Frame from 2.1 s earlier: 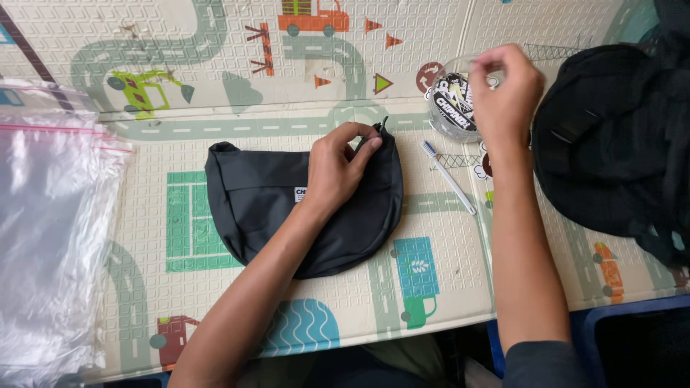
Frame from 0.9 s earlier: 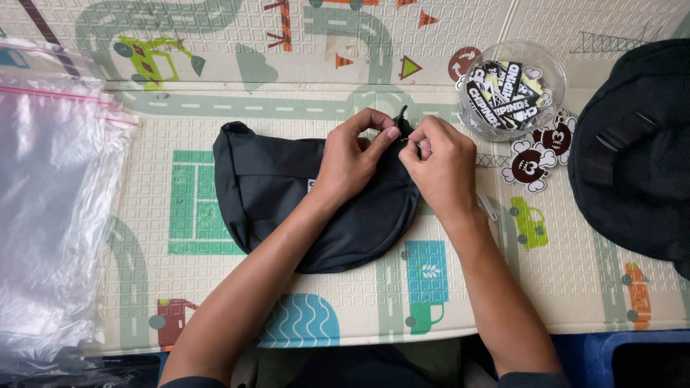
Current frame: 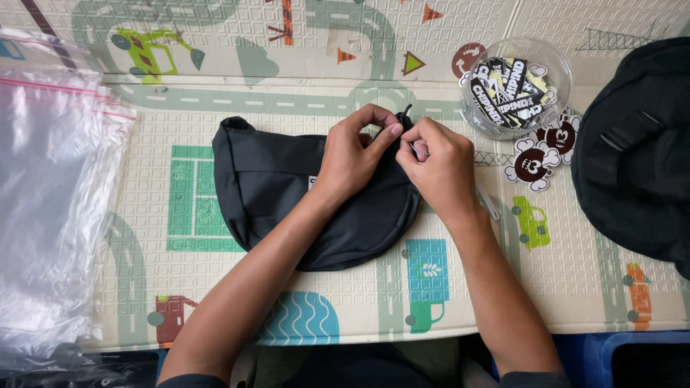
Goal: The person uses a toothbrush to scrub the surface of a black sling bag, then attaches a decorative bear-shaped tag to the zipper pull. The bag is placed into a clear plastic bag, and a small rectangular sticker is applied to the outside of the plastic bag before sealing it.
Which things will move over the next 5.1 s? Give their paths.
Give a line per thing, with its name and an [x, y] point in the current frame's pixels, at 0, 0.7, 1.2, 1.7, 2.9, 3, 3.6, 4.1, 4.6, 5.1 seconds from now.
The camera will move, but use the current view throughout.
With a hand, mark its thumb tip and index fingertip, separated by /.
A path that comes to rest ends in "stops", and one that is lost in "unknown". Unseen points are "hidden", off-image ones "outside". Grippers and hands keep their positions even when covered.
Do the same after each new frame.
black sling bag: [313, 198] [314, 198] [316, 196] [321, 187] [317, 192] stops
brown and white bear-like skull tag: [532, 164] [532, 164] [532, 164] hidden [430, 166] [428, 165] [436, 160] [453, 150] [429, 159] [427, 162]
thin tag fastener string: hidden hidden [403, 122] [424, 136] [392, 96] [402, 122] [412, 127] [414, 112] [413, 110] [407, 105]
left hand: [399, 126]/[396, 126] [382, 122]/[385, 107] [393, 122]/[393, 88] [420, 144]/[421, 148] [387, 106]/[398, 107] [396, 113]/[406, 116] [404, 134]/[407, 135] [404, 130]/[406, 128] [405, 128]/[406, 126] [404, 119]/[407, 117]
right hand: [410, 141]/[411, 143] [408, 138]/[406, 133] [410, 125]/[405, 127] [525, 147]/[526, 140] [431, 144]/[433, 135] [423, 146]/[425, 132] [431, 143]/[434, 127] [452, 130]/[444, 103] [436, 138]/[439, 123] [428, 143]/[432, 131]

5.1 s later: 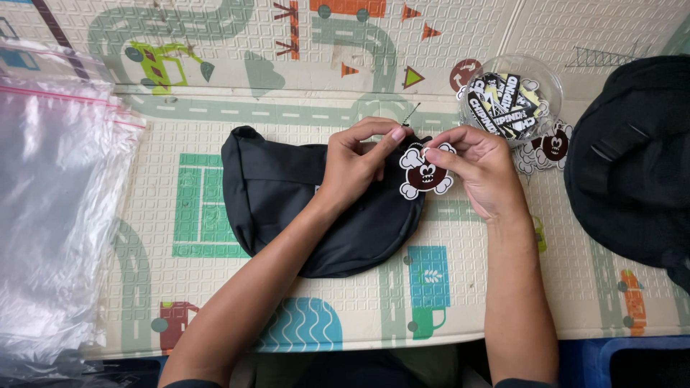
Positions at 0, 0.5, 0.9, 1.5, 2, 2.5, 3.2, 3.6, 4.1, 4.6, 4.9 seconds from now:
brown and white bear-like skull tag: [427, 172] [425, 175] [422, 174] [414, 170] [411, 172] [415, 174] [417, 174] [417, 177] [416, 176] [409, 174] [403, 173]
thin tag fastener string: [409, 119] [425, 133] [418, 128] [414, 130] [418, 138] [421, 137] [421, 149] [410, 152] [412, 148] [410, 145] [404, 145]
left hand: [405, 132]/[408, 129] [410, 150]/[413, 145] [409, 150]/[411, 146] [405, 147]/[406, 141] [411, 144]/[411, 131] [418, 142]/[423, 142] [412, 140]/[416, 163] [419, 156]/[414, 122] [410, 147]/[411, 148] [403, 149]/[413, 138] [391, 149]/[406, 137]
right hand: [428, 154]/[432, 143] [424, 157]/[429, 140] [422, 143]/[419, 132] [411, 149]/[414, 143] [418, 141]/[423, 141] [438, 130]/[440, 129] [434, 139]/[431, 144] [416, 133]/[418, 137] [412, 137]/[418, 141] [415, 144]/[416, 152] [407, 147]/[409, 153]

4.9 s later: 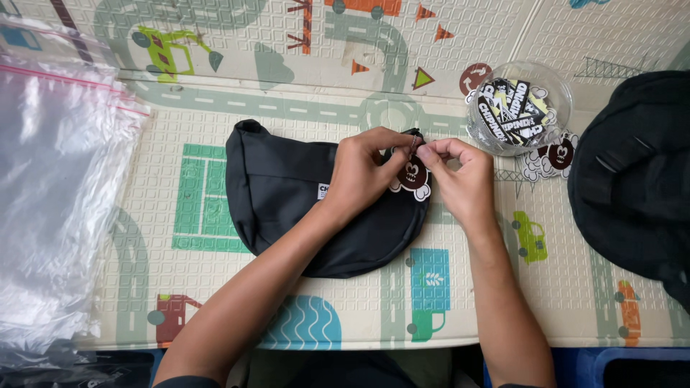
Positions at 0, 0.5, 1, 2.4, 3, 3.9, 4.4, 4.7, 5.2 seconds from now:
left hand: [402, 149]/[418, 138] [407, 152]/[424, 140] [410, 147]/[419, 137] [405, 152]/[418, 141] [402, 164]/[422, 140] [405, 150]/[406, 148] [405, 144]/[408, 139] [407, 162]/[410, 154] [376, 153]/[392, 131]
right hand: [417, 148]/[418, 154] [427, 145]/[423, 151] [423, 141]/[421, 147] [419, 140]/[419, 142] [420, 145]/[421, 143] [418, 148]/[413, 148] [407, 145]/[414, 147] [421, 139]/[427, 140] [418, 151]/[426, 135]

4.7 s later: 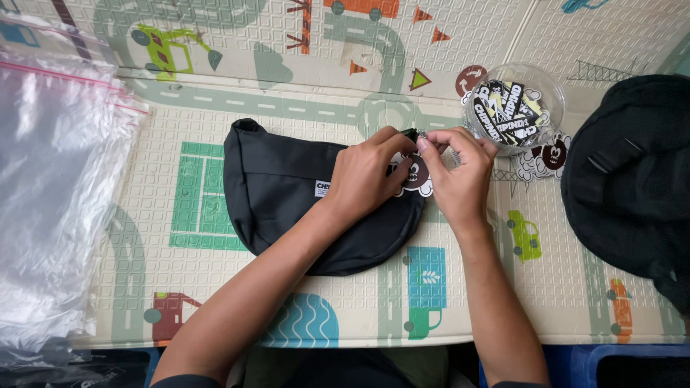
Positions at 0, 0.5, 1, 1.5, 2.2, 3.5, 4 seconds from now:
black sling bag: [322, 200] [322, 200] [323, 195] [328, 194] [332, 195] [353, 191] [354, 196]
brown and white bear-like skull tag: [414, 172] [408, 171] [417, 168] [398, 194] [398, 194] [420, 191] [413, 204]
thin tag fastener string: [418, 140] [412, 140] [435, 158] [426, 179] stops
left hand: [404, 161]/[408, 153] [374, 152]/[389, 130] [370, 148]/[369, 142] [379, 149]/[376, 146] [394, 148]/[390, 143] [366, 146]/[335, 130] [363, 182]/[359, 137]
right hand: [418, 138]/[424, 139] [416, 151]/[423, 135] [439, 150]/[437, 149] [426, 154]/[429, 161] [406, 142]/[401, 152] [415, 147]/[424, 171] [411, 166]/[403, 142]

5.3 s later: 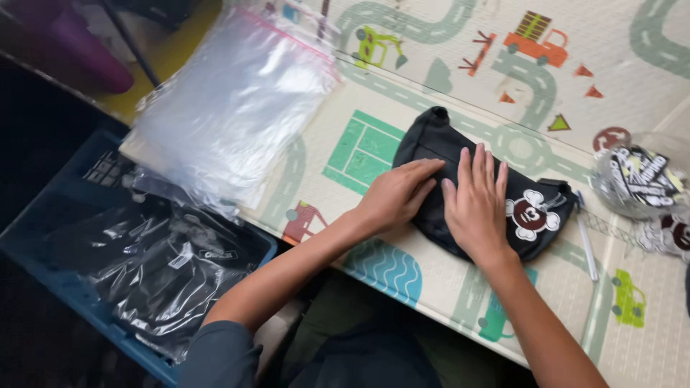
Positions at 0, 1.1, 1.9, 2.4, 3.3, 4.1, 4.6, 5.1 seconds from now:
black sling bag: [474, 194] [485, 200] [485, 200] [485, 200] [483, 204] [499, 191] [494, 186] [471, 155]
clear plastic zip bag: hidden [382, 68] [413, 118] [430, 103] [399, 87] [452, 86] [452, 101] [456, 100]
left hand: [433, 185]/[445, 162] [374, 128]/[377, 126] [472, 208]/[456, 139] [458, 137]/[456, 111] [429, 102]/[443, 91] [481, 147]/[503, 143] [462, 159]/[481, 168] [481, 170]/[526, 166]
right hand: [444, 181]/[465, 151] [466, 151]/[447, 144] [471, 146]/[449, 174] [467, 150]/[448, 150] [483, 167]/[495, 170] [520, 155]/[537, 136] [537, 175]/[569, 128] [505, 156]/[540, 116]

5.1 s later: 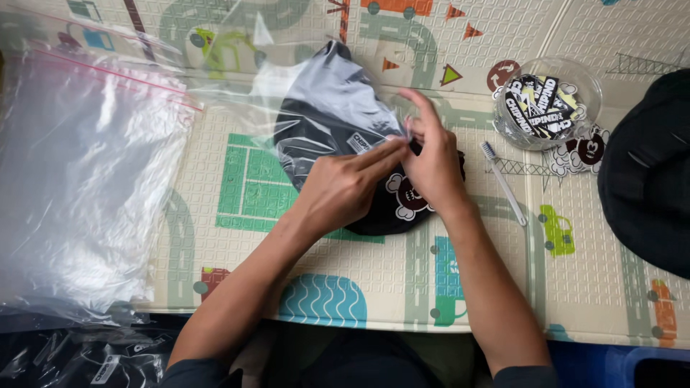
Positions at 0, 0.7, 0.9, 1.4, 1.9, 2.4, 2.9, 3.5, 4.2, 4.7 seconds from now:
black sling bag: [356, 149] [335, 151] [338, 153] [303, 133] [306, 145] [306, 146] [323, 142] [323, 149] [322, 141] [320, 143]
brown and white bear-like skull tag: [410, 194] [410, 194] [410, 194] [373, 172] [378, 146] stops
clear plastic zip bag: [307, 102] [300, 125] [284, 126] [284, 131] [311, 147] [312, 151] [330, 150] [333, 153] [330, 144] [328, 147]
left hand: [366, 171]/[407, 152] [361, 185]/[406, 134] [352, 169]/[384, 105] [353, 163]/[387, 100] [402, 208]/[460, 174] [378, 161]/[354, 102] [405, 178]/[397, 114] [438, 163]/[441, 140] [439, 168]/[446, 152] [439, 169]/[444, 154]
right hand: [387, 139]/[402, 88] [395, 139]/[401, 99] [432, 131]/[459, 112] [376, 161]/[378, 162] [377, 137]/[382, 141] [398, 125]/[399, 111] [407, 134]/[417, 106] [550, 105]/[549, 92] [535, 109]/[532, 100] [556, 92]/[554, 87]

